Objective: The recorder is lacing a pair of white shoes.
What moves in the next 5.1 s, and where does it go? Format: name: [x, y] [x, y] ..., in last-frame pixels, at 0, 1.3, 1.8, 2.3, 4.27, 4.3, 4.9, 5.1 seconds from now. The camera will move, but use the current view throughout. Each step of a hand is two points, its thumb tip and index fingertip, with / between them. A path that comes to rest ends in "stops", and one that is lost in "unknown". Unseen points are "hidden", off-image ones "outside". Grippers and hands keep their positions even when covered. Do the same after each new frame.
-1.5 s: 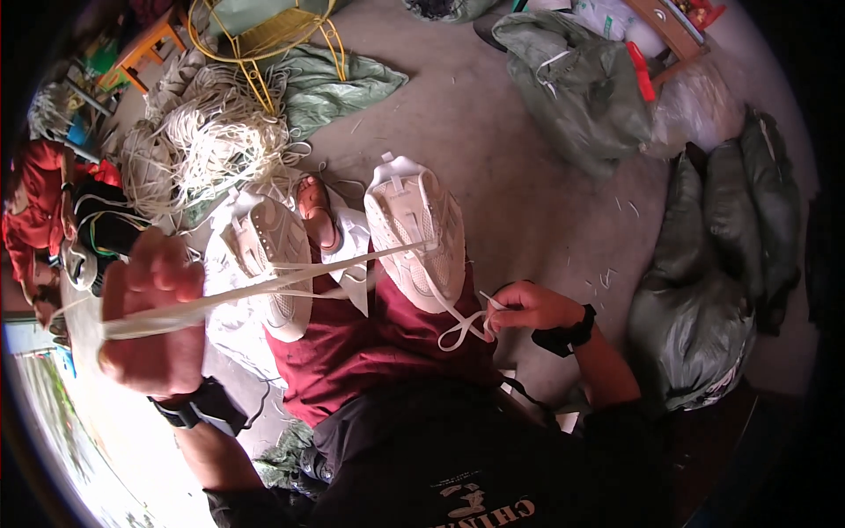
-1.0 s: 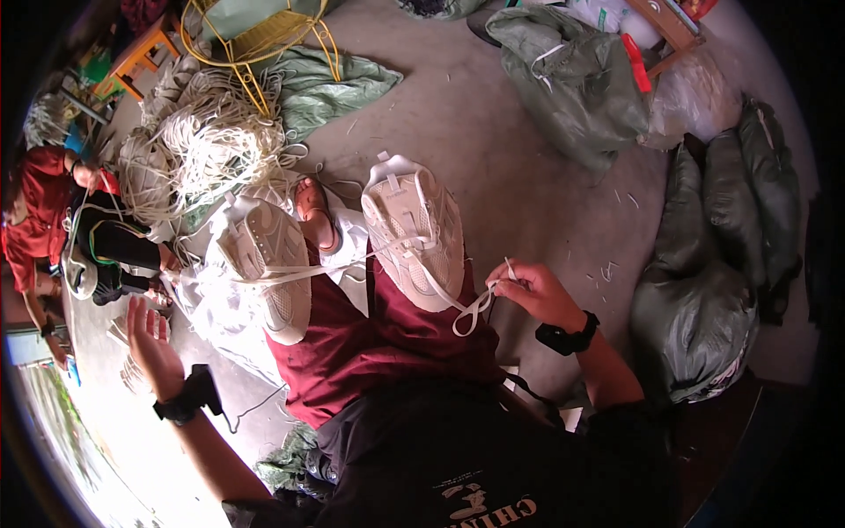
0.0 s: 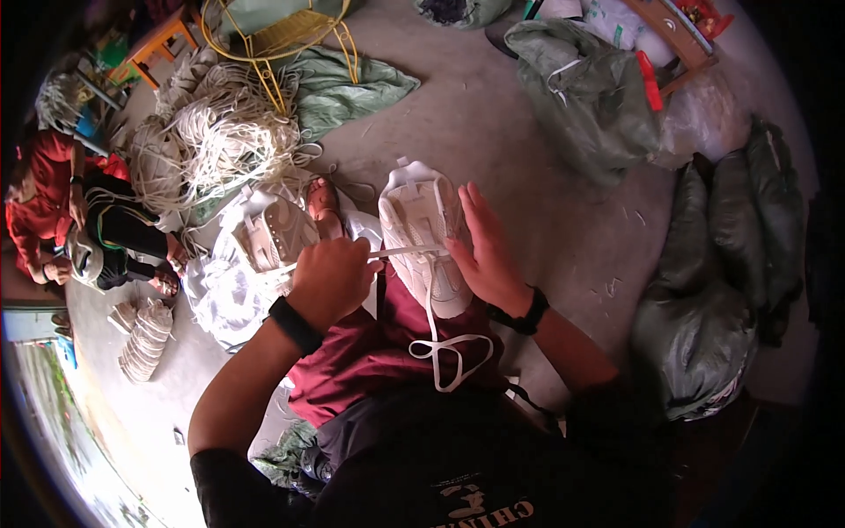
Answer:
white sneaker: [425, 238] [410, 252] [413, 254] [412, 242] [412, 226] [409, 223] [409, 236] [414, 235]
flat white shoelace: [412, 251] [309, 290] [329, 281] [344, 266] [394, 326] [397, 307] [390, 275] [395, 275]
left hand: [381, 261]/[361, 258] [75, 368]/[78, 374] [81, 365]/[84, 366] [45, 318]/[51, 320] [388, 258]/[386, 255] [386, 258]/[385, 254] [379, 253]/[379, 236] [384, 250]/[387, 223]
right hand: [458, 237]/[470, 188] [417, 257]/[426, 206] [412, 261]/[422, 207] [418, 256]/[417, 252] [387, 298]/[364, 278] [391, 278]/[366, 253] [411, 234]/[425, 185] [416, 234]/[434, 186]

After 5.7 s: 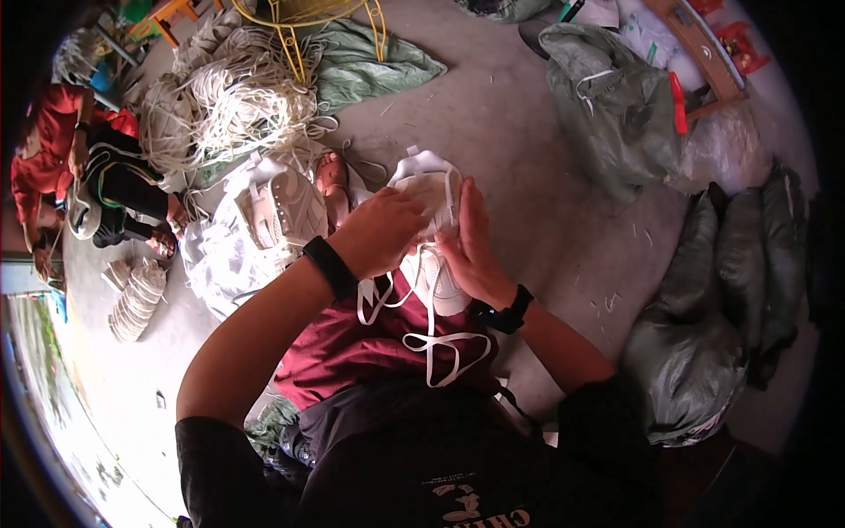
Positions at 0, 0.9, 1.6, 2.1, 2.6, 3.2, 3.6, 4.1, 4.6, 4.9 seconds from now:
flat white shoelace: [422, 280] [423, 286] [421, 299] [423, 298] [426, 279] [431, 233] [470, 237] [444, 241] [419, 252] [419, 248]
left hand: [416, 246]/[424, 226] [419, 229]/[405, 226] [436, 243]/[424, 233] [446, 242]/[435, 236] [447, 207]/[444, 199] [427, 211]/[414, 168] [427, 214]/[419, 171] [401, 248]/[388, 237] [405, 271]/[398, 256] [398, 247]/[394, 248]
right hand: [443, 235]/[474, 181] [443, 235]/[471, 184] [447, 242]/[479, 191] [443, 239]/[472, 189] [447, 237]/[448, 201] [539, 162]/[525, 150] [671, 201]/[668, 198] [521, 213]/[521, 213] [466, 242]/[476, 235] [460, 240]/[468, 243]

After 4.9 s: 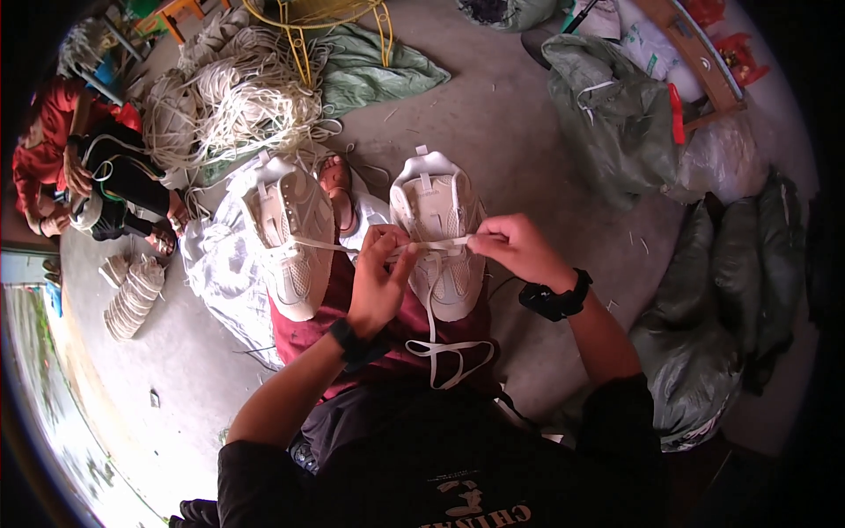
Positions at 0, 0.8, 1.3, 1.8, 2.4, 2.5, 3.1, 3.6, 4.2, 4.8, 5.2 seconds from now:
white sneaker: [437, 236] [437, 234] [435, 233] [435, 231] [436, 238] [440, 236] [440, 236] [440, 236] [440, 236] [457, 226] [460, 217]
flat white shoelace: [438, 247] [459, 227] [459, 216] [454, 216] [439, 290] [407, 313] [370, 267] [381, 258] [439, 246] [485, 218] [497, 203]
left hand: [419, 245]/[413, 246] [439, 258]/[416, 225] [448, 253]/[406, 183] [450, 259]/[416, 183] [444, 261]/[424, 201] [431, 262]/[426, 222] [222, 288]/[268, 280] [211, 285]/[242, 283] [270, 305]/[253, 255] [466, 213]/[480, 158] [479, 197]/[490, 139]
right hand: [477, 240]/[483, 244] [573, 169]/[572, 184] [546, 160]/[543, 166] [539, 136]/[542, 149] [477, 348]/[469, 353] [439, 426]/[404, 412] [423, 277]/[447, 266] [509, 214]/[494, 210] [610, 184]/[612, 172] [505, 216]/[505, 205] [516, 202]/[520, 195]

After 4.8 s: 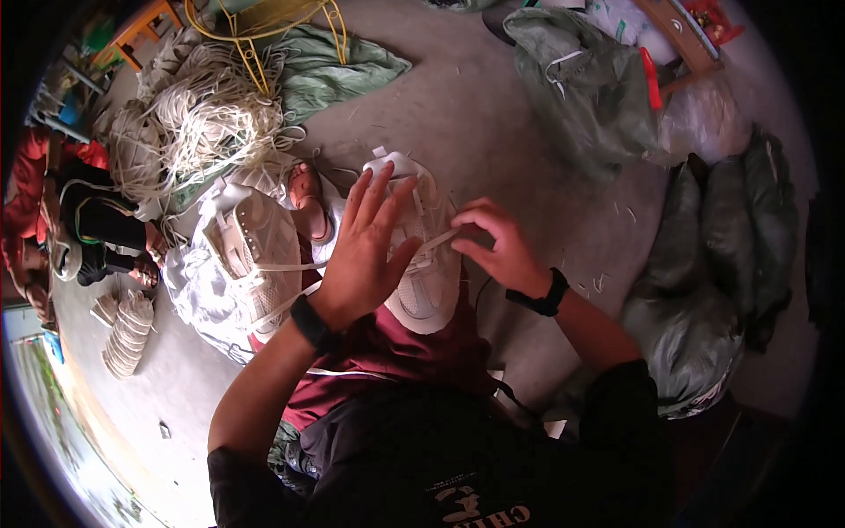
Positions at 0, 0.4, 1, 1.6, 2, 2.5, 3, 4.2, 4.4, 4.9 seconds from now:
white sneaker: [416, 243] [418, 232] [428, 217] [470, 215] [506, 224] [502, 237] [724, 313] [491, 255] [494, 246] [496, 248]
flat white shoelace: [438, 240] [450, 221] [486, 198] [558, 241] [585, 252] [587, 242] [565, 220] [500, 277] stops
left hand: [412, 242]/[417, 177] [427, 218]/[432, 148] [442, 210]/[448, 135] [491, 220]/[500, 147] [517, 237]/[535, 153] [531, 267]/[531, 264] [765, 245]/[712, 286] [446, 200]/[439, 203] [453, 214]/[449, 213] [463, 221]/[462, 232]
right hand: [461, 234]/[460, 221] [473, 216]/[477, 208] [566, 159]/[561, 154] [701, 228]/[700, 223] [726, 250]/[726, 248] [743, 222]/[743, 216] [547, 234]/[538, 229] [484, 249]/[490, 216] [486, 247]/[501, 196] [485, 251]/[495, 193]

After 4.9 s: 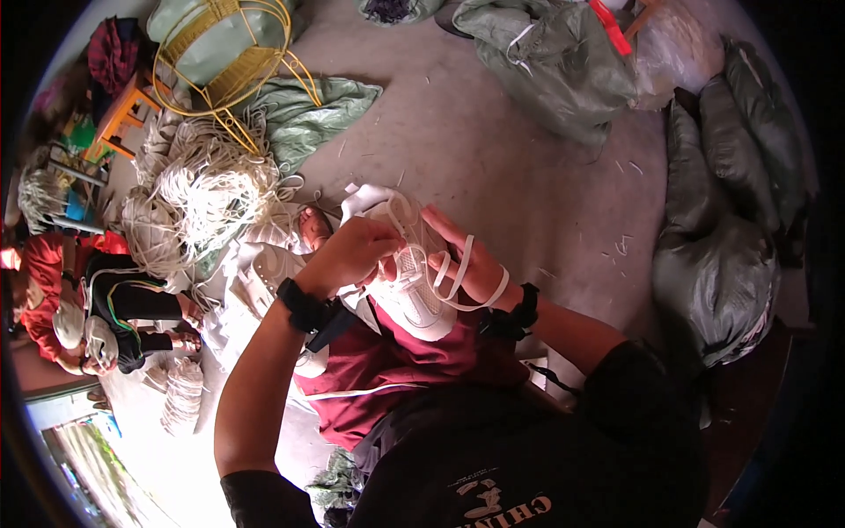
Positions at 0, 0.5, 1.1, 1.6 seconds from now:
white sneaker: [403, 263] [417, 255] [425, 256] [433, 256]
left hand: [402, 241]/[408, 249] [407, 247]/[414, 258] [422, 258]/[419, 265] [424, 257]/[423, 263]

